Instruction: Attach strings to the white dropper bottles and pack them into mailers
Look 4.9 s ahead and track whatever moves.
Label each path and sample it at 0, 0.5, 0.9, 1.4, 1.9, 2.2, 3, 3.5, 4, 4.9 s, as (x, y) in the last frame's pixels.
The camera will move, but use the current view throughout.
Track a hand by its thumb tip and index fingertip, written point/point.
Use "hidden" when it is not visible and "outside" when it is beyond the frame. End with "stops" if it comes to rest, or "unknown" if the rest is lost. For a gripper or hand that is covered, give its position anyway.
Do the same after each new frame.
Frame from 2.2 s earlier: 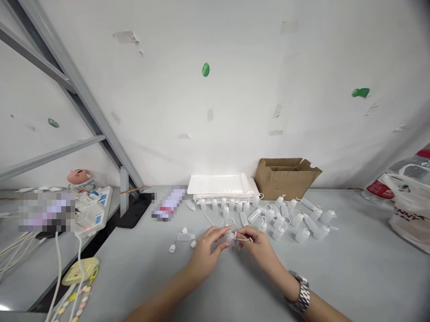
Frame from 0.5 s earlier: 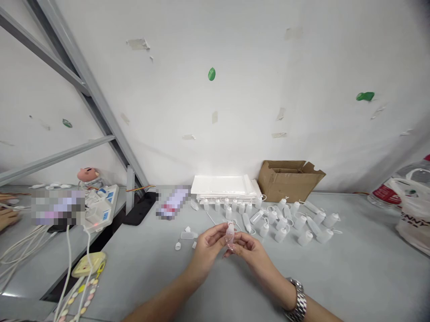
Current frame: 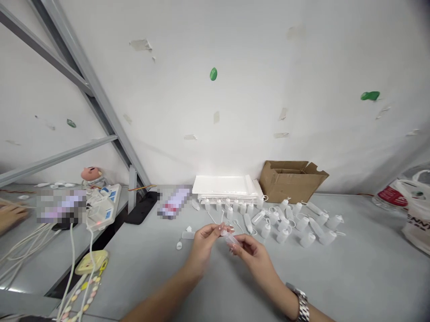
white string with collar: (224, 233) (228, 233) (226, 231) (227, 233) (229, 232) (227, 232) (225, 232) (221, 230) (219, 232) (220, 224)
left hand: (223, 224)/(228, 231) (227, 228)/(227, 231) (226, 225)/(230, 229) (228, 229)/(234, 235) (231, 232)/(235, 234) (232, 231)/(238, 235) (228, 230)/(235, 232) (228, 226)/(237, 231) (228, 230)/(235, 236) (229, 227)/(237, 228)
right hand: (230, 243)/(230, 244) (232, 246)/(233, 244) (235, 245)/(233, 239) (231, 243)/(233, 247) (238, 243)/(236, 238) (235, 244)/(234, 243) (233, 240)/(233, 247) (238, 230)/(232, 245) (233, 241)/(234, 248) (238, 233)/(232, 248)

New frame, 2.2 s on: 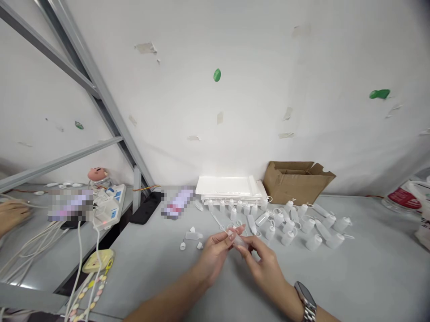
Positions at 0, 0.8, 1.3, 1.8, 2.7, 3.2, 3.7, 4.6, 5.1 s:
white string with collar: (232, 233) (229, 233) (225, 231) (223, 233) (224, 225) (226, 226) stops
left hand: (236, 233)/(243, 237) (232, 231)/(239, 234) (233, 228)/(242, 233) (232, 231)/(240, 238) (233, 228)/(242, 229) (231, 229)/(241, 231) (232, 227)/(237, 229) (236, 230)/(244, 231) (191, 252)/(203, 243)
right hand: (239, 246)/(238, 244) (237, 241)/(237, 249) (243, 231)/(236, 247) (237, 242)/(238, 250) (243, 235)/(236, 250) (243, 234)/(238, 251) (235, 246)/(235, 252) (241, 241)/(240, 256) (239, 242)/(231, 253)

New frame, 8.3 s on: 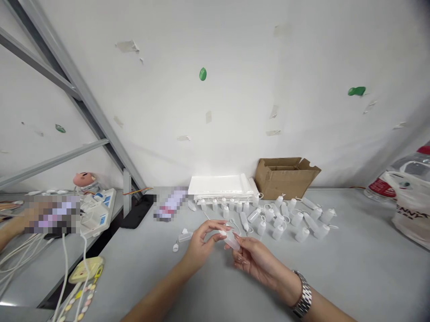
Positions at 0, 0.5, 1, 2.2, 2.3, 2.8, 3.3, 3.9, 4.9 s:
translucent dropper bottle: (231, 241) (229, 238) (230, 237) (227, 240) (227, 242) (233, 232) (231, 237) (233, 239) (230, 236)
white string with collar: (224, 231) (221, 228) (223, 227) (222, 228) (221, 231) (217, 228) (214, 227) (214, 233) (220, 227)
small white cap: (223, 233) (220, 228) (222, 229) (221, 230) (221, 232) (226, 222) (222, 231) (222, 233) (225, 227)
left hand: (223, 232)/(225, 231) (222, 228)/(222, 226) (222, 226)/(227, 227) (222, 228)/(227, 230) (223, 231)/(228, 234) (210, 215)/(225, 224) (206, 216)/(214, 215) (214, 223)/(222, 215) (217, 224)/(216, 223)
right hand: (235, 234)/(230, 248) (227, 241)/(228, 238) (237, 228)/(229, 251) (226, 242)/(227, 244) (228, 244)/(229, 251) (235, 229)/(232, 241) (230, 239)/(228, 239) (232, 243)/(229, 238) (234, 235)/(232, 238)

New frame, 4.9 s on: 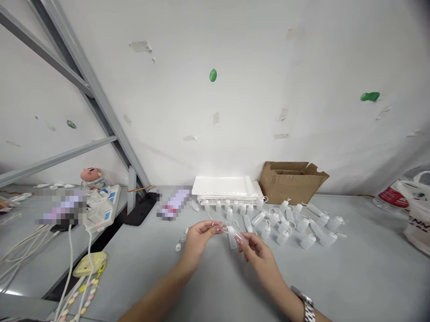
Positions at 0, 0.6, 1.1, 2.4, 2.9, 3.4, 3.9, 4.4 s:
translucent dropper bottle: (234, 239) (237, 243) (238, 243) (237, 244) (236, 248) (235, 244) (230, 257) (259, 253)
white string with collar: (224, 229) (223, 233) (224, 230) (218, 234) (221, 237) (220, 233) (227, 241) (246, 241)
small white cap: (230, 229) (226, 237) (227, 235) (226, 236) (227, 238) (227, 234) (228, 246) (252, 245)
left hand: (221, 226)/(220, 224) (221, 228)/(225, 226) (222, 227)/(225, 226) (219, 224)/(226, 226) (226, 228)/(233, 233) (215, 219)/(228, 223) (231, 234)/(237, 237) (178, 241)/(176, 235)
right hand: (238, 238)/(235, 241) (235, 247)/(232, 242) (236, 246)/(232, 243) (235, 247)/(232, 243) (235, 254)/(231, 249) (235, 249)/(231, 247) (229, 260)/(227, 260) (258, 256)/(263, 260)

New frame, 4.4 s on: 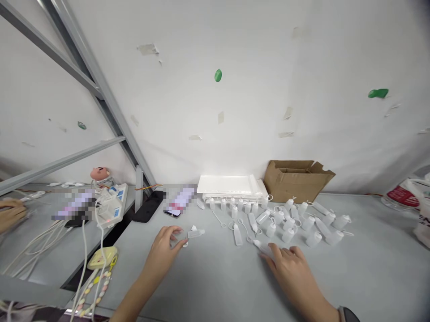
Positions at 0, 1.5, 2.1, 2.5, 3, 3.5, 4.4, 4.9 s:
translucent dropper bottle: (196, 233) (252, 239) (238, 256) (245, 242) stops
white string with collar: (218, 218) (227, 226) (228, 226) (243, 226) (245, 232) stops
left hand: (185, 237)/(183, 232) (224, 230)/(227, 228) (220, 228)/(226, 228) (235, 230)/(234, 228) (235, 228)/(237, 231) (238, 233)/(237, 230) (238, 232)/(237, 228) (242, 234)/(240, 228)
right hand: (263, 252)/(268, 257) (249, 234)/(247, 240) (239, 263)/(231, 258) (239, 249)/(242, 255) (240, 249)/(239, 254) (241, 247)/(240, 250) (243, 248)/(239, 237) (243, 249)/(239, 246)

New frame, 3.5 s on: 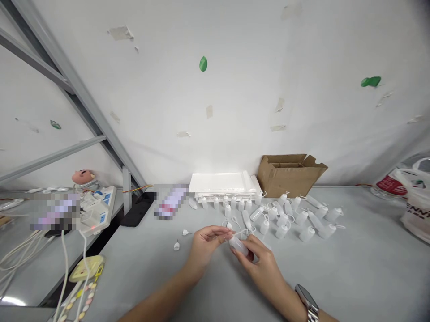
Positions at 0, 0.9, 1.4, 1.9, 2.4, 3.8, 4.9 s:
translucent dropper bottle: (239, 246) (238, 245) (237, 245) (237, 242) (238, 240) (232, 241) (232, 241)
white string with collar: (237, 233) (237, 234) (235, 234) (231, 232) (238, 225) (216, 228) (220, 239)
small white cap: (185, 233) (185, 233) (185, 233) (185, 233) (185, 233) (185, 233) (201, 224)
left hand: (230, 234)/(229, 231) (231, 233)/(230, 228) (234, 234)/(233, 227) (233, 234)/(235, 225) (230, 229)/(236, 227) (228, 228)/(235, 232) (202, 225)/(208, 219)
right hand: (235, 248)/(233, 251) (236, 248)/(233, 237) (236, 249)/(233, 246) (235, 240)/(239, 260) (235, 239)/(235, 246) (236, 240)/(232, 251) (235, 243)/(229, 253)

